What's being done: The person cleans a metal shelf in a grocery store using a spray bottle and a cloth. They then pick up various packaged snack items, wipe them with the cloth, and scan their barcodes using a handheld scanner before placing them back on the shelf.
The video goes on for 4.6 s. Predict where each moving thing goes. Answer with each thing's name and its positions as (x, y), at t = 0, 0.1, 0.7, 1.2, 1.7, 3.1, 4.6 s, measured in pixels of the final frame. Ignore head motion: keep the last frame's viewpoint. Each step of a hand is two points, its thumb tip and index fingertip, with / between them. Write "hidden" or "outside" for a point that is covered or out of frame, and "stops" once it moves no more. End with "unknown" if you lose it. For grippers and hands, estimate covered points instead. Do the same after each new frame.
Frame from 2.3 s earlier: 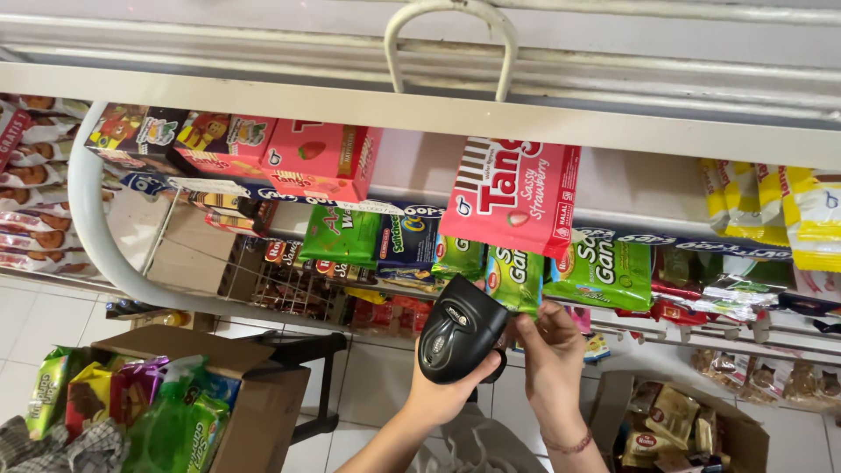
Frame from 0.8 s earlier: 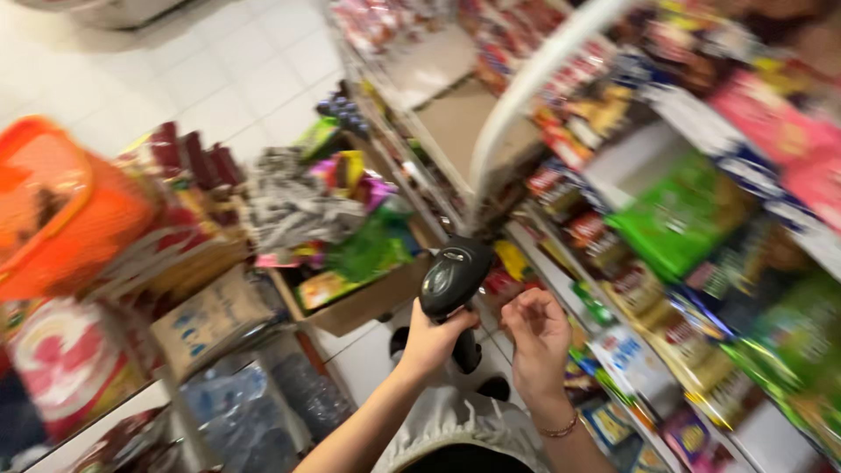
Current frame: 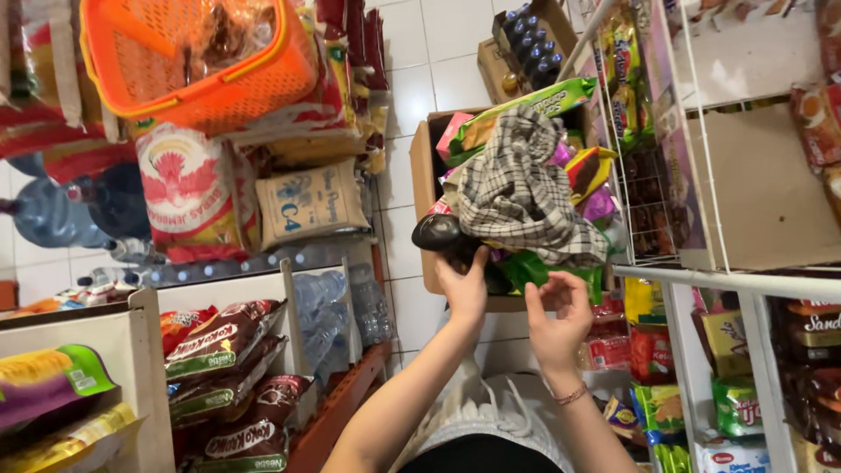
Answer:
black handheld barcode scanner: (447, 239) (446, 242) (440, 255) (458, 273) (471, 271) (471, 278) (471, 278)
green Sari Gandum biscuit pack: (523, 112) (523, 112) (523, 112) (523, 112) (523, 112) (521, 110) (565, 181)
left hand: (483, 250)/(453, 240) (483, 250)/(448, 244) (465, 255)/(441, 248) (480, 299)/(443, 273) (488, 274)/(468, 277) (475, 127)/(472, 123) (487, 218)/(494, 180)
right hand: (529, 287)/(550, 274) (531, 286)/(550, 275) (531, 273)/(545, 266) (532, 269)/(544, 263) (533, 269)/(543, 261) (499, 230)/(525, 180) (543, 189)/(544, 172)

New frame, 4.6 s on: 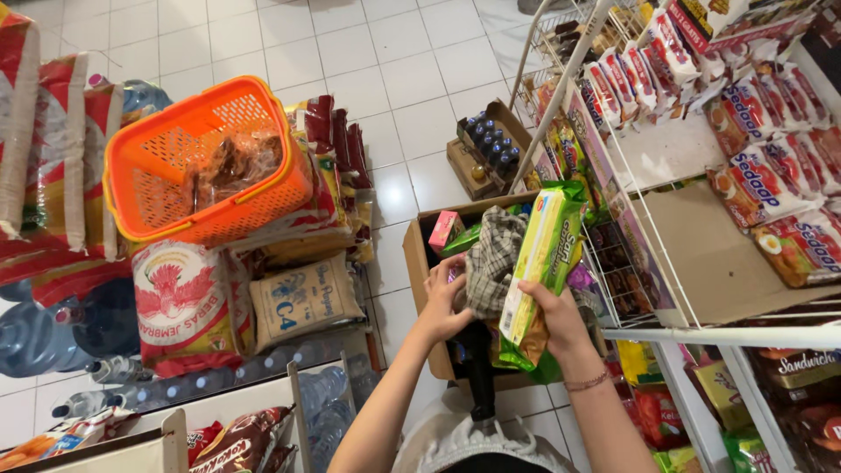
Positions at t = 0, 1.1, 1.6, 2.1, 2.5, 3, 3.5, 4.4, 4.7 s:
green Sari Gandum biscuit pack: (541, 273) (507, 290) (530, 293) (530, 334) (611, 292) (571, 390) (653, 370) (609, 420) (685, 344)
olive green cloth: hidden (448, 269) (434, 263) (539, 260) (567, 377) (554, 276) (592, 375) (580, 294) (597, 397)
left hand: (475, 313)/(477, 276) (462, 258)/(447, 254) (399, 257)/(401, 240) (535, 299)/(542, 249) (551, 428)/(574, 397) (562, 310)/(560, 254) (584, 434)/(608, 405) (627, 369)/(642, 328) outside/(643, 438)
right hand: (523, 284)/(521, 266) (498, 309)/(492, 282) (517, 293)/(512, 280) (557, 314)/(523, 297) (633, 318)/(570, 303) (594, 360)/(536, 358) (669, 362)/(657, 328) (632, 389)/(603, 336) (705, 356)/(661, 318)

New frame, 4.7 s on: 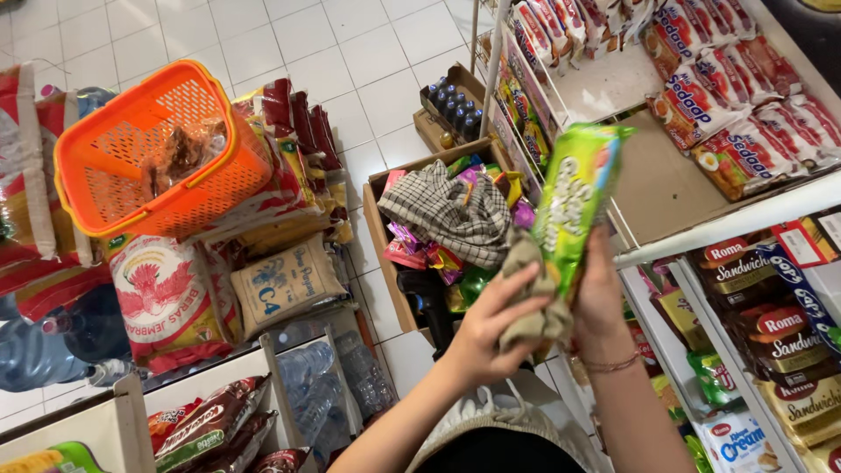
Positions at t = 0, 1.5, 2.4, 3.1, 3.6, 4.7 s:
green Sari Gandum biscuit pack: (576, 217) (572, 248) (531, 248) (514, 288) (544, 197) (550, 176)
checkered cloth: (447, 210) (450, 207) (449, 168) (486, 177) (530, 254) (484, 214)
olive green cloth: (532, 296) (518, 245) hidden hidden hidden hidden
left hand: (530, 340)/(545, 300) (423, 205)/(423, 183) (392, 160)/(395, 123) (423, 157)/(432, 117) (542, 309)/(545, 234) (512, 329)/(523, 277)
right hand: (601, 229)/(568, 208) (599, 226)/(561, 215) (557, 218)/(530, 216) (536, 241)/(522, 231) (562, 272)/(541, 248) (554, 214)/(530, 203)

